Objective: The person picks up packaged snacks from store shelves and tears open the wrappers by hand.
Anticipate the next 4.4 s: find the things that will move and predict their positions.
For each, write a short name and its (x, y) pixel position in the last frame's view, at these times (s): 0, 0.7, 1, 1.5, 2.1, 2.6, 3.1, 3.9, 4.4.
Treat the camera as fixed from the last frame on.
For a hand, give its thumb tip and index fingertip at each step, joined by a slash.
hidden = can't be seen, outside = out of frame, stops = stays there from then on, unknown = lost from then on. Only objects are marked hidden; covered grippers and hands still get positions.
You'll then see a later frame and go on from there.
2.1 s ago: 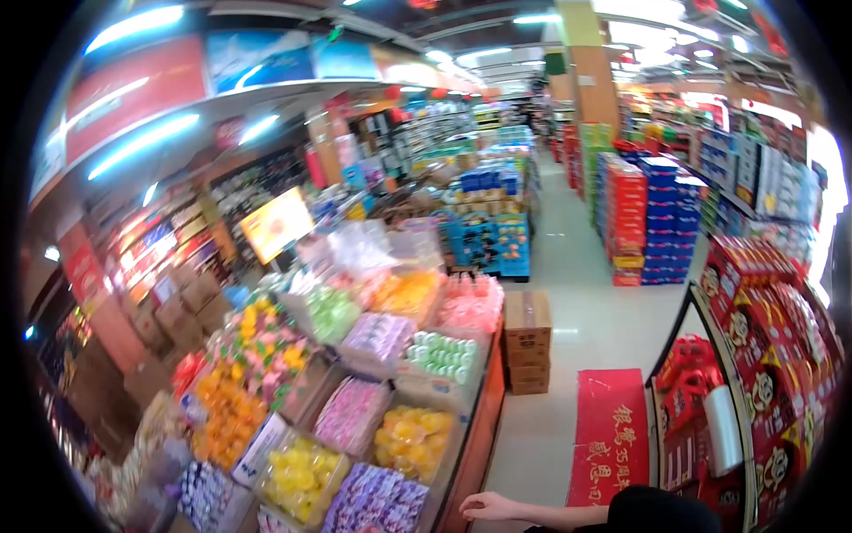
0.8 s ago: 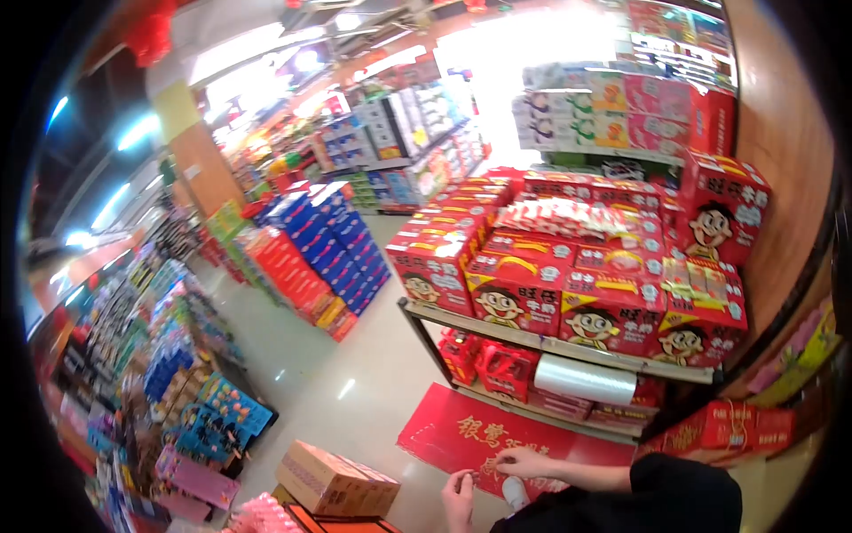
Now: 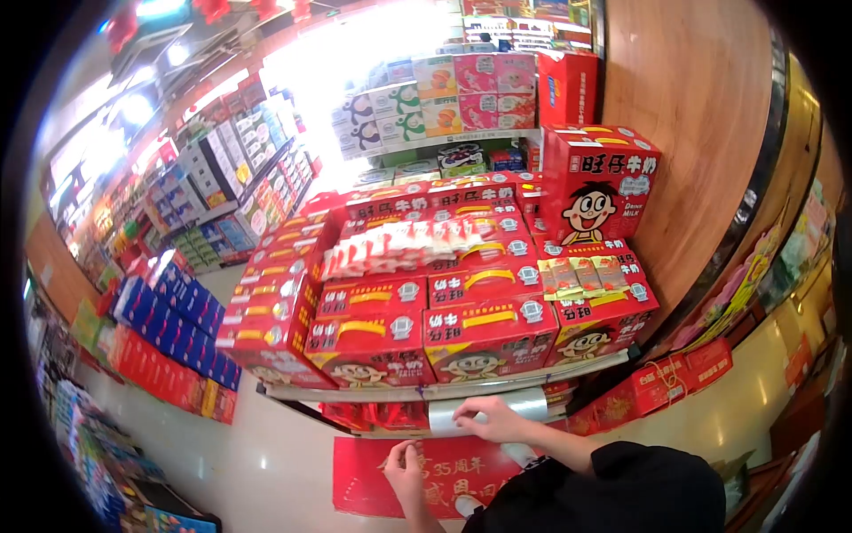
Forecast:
yellow-edged snack packet: (550, 280) (550, 280) (556, 270) (575, 291) outside outside hidden hidden hidden
left hand: (410, 447)/(414, 443) (572, 292)/(566, 288) (568, 295)/(560, 290) (571, 328)/(562, 318) outside outside unknown
right hand: (460, 423)/(457, 416) (570, 266)/(572, 251) (568, 268)/(569, 247) (576, 300)/(579, 292) outside unknown

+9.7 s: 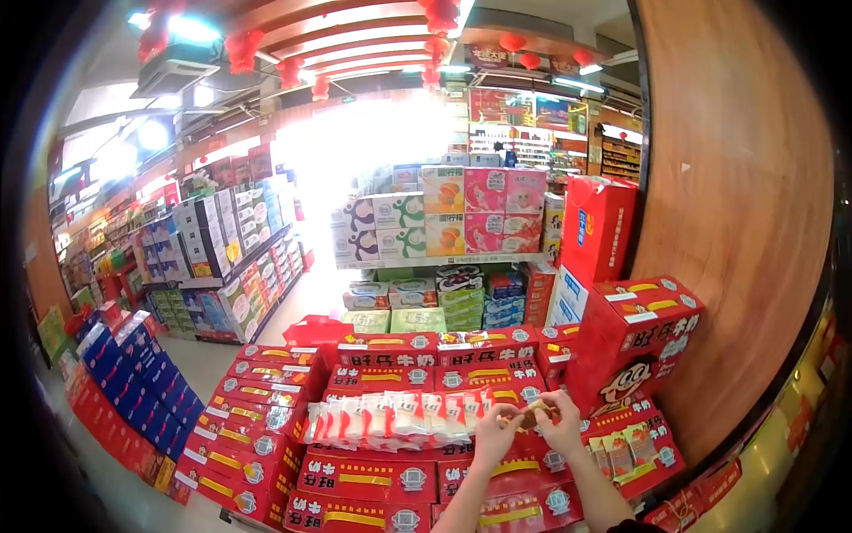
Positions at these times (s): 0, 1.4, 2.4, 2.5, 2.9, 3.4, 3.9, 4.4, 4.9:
yellow-edged snack packet: (530, 414) (533, 443) (525, 446) (524, 445) (523, 446) (528, 443) (528, 442) (534, 435) (550, 429)
left hand: (521, 418)/(516, 412) (517, 440)/(532, 442) (509, 439)/(526, 432) (510, 438)/(524, 434) (504, 439)/(520, 430) (512, 434)/(523, 436) (516, 433)/(525, 431) (530, 446)/(538, 436) (541, 435)/(543, 428)
right hand: (540, 411)/(543, 398) (543, 419)/(533, 410) (535, 426)/(524, 415) (535, 426)/(524, 415) (539, 424)/(527, 413) (538, 423)/(528, 412) (534, 424)/(530, 414) (542, 412)/(538, 414) (556, 405)/(554, 402)

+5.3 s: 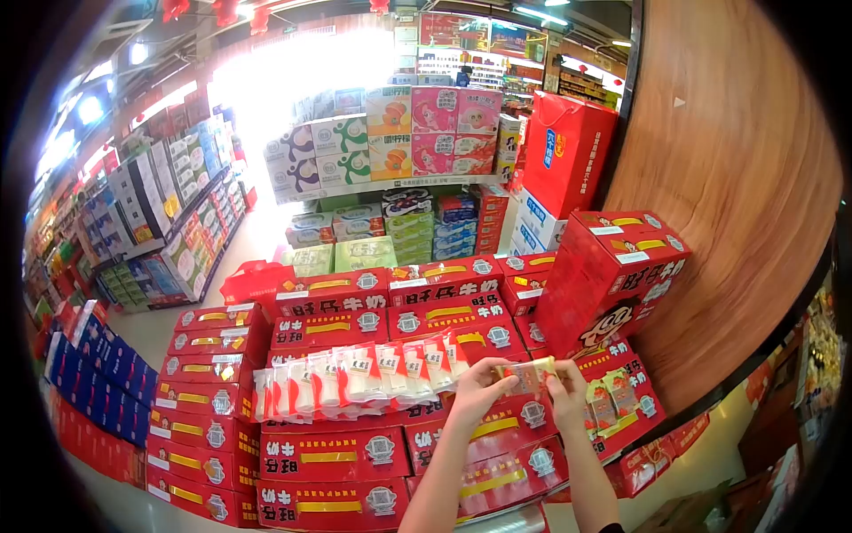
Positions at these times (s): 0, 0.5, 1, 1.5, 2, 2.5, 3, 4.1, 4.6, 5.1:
yellow-edged snack packet: (527, 377) (581, 501) outside outside hidden hidden hidden hidden hidden hidden
left hand: (516, 380)/(511, 365) (573, 493)/(586, 480) unknown
right hand: (546, 380)/(547, 373) (580, 518)/(581, 505) unknown

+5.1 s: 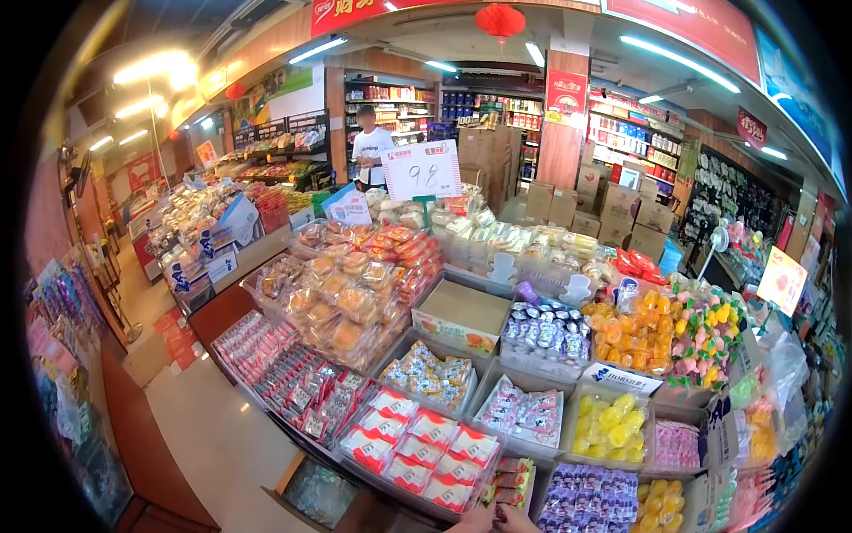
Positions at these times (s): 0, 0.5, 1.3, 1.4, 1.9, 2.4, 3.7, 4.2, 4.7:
left hand: (493, 512)/(490, 490) (490, 512)/(491, 501) (490, 516)/(485, 515) (490, 517)/(486, 516) (492, 524)/(488, 522) (488, 521)/(483, 519) (491, 526)/(486, 523) (497, 522)/(494, 517) (499, 522)/(494, 519)

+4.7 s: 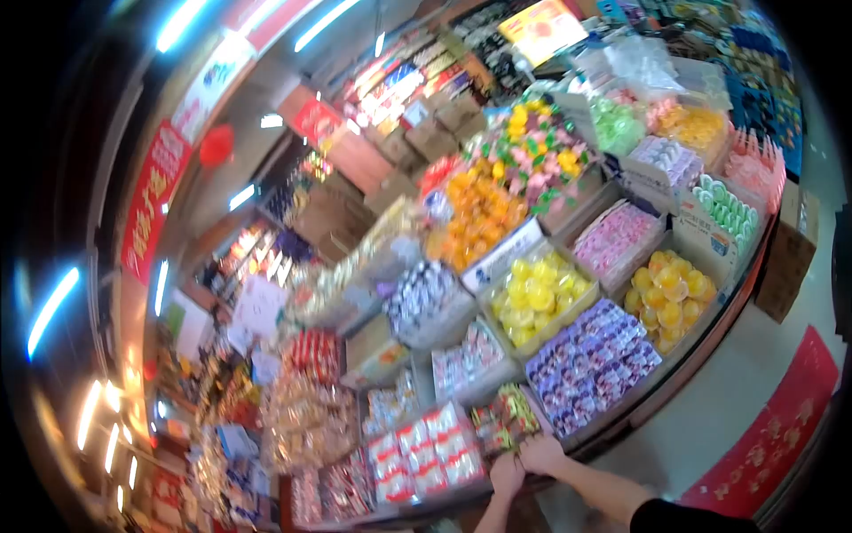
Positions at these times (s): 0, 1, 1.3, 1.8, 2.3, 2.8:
left hand: (519, 455)/(516, 455) (508, 457)/(503, 453) (516, 455)/(513, 454) (583, 429)/(582, 421) (755, 437)/(756, 437) unknown
right hand: (524, 455)/(528, 450) (519, 458)/(522, 451) (518, 456)/(517, 450) (619, 449)/(616, 445) (775, 452)/(774, 447) unknown

